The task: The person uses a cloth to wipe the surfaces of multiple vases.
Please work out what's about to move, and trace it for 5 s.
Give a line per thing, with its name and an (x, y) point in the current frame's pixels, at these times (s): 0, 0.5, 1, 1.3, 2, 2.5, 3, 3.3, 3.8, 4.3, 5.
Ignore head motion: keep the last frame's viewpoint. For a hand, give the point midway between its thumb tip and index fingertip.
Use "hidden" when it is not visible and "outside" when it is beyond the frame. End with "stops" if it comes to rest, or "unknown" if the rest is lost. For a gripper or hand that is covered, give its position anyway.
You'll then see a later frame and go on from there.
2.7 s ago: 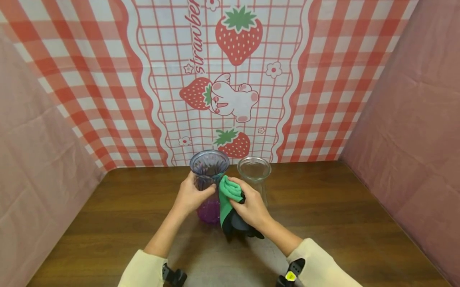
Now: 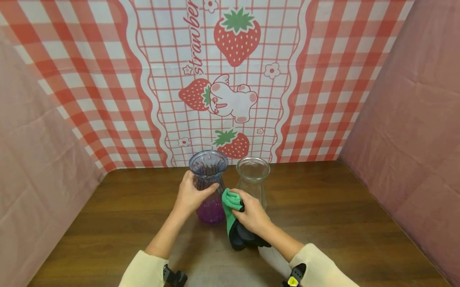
green and dark gray cloth: (238, 220) (233, 208) (234, 213) (236, 219) (230, 208) (230, 212) (232, 218) (233, 218) (230, 211) (231, 214) (233, 214)
right hand: (235, 199) (232, 187) (233, 193) (234, 198) (230, 185) (230, 191) (232, 197) (232, 196) (230, 190) stops

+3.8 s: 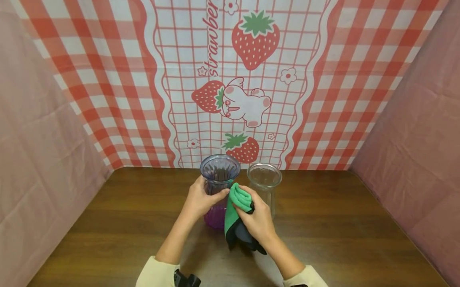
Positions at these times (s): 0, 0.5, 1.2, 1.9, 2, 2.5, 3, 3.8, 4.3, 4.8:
green and dark gray cloth: (240, 218) (241, 221) (243, 221) (242, 221) (242, 223) (244, 221) (241, 217) (246, 226) (243, 217) (244, 220)

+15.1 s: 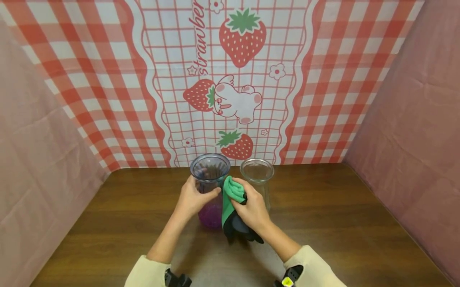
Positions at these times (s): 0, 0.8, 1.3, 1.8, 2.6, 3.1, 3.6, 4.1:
green and dark gray cloth: (236, 210) (239, 218) (236, 212) (240, 221) (235, 215) (237, 216) (235, 212) (239, 221)
right hand: (236, 188) (236, 196) (234, 190) (236, 198) (234, 194) (235, 193) (233, 189) (235, 198)

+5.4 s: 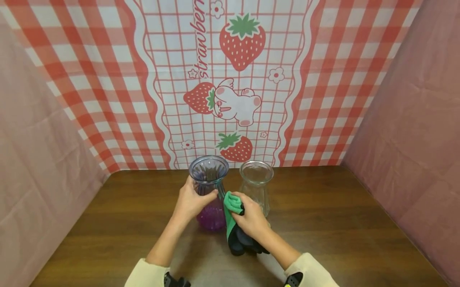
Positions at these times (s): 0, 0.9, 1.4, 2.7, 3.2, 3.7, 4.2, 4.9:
green and dark gray cloth: (239, 224) (237, 220) (238, 216) (236, 213) (236, 215) (240, 219) (252, 218) (275, 220)
left hand: (215, 181) (214, 183) (216, 182) (215, 182) (214, 183) (212, 183) (210, 191) (238, 201)
right hand: (235, 201) (234, 197) (236, 193) (234, 190) (233, 191) (236, 196) (247, 195) (269, 197)

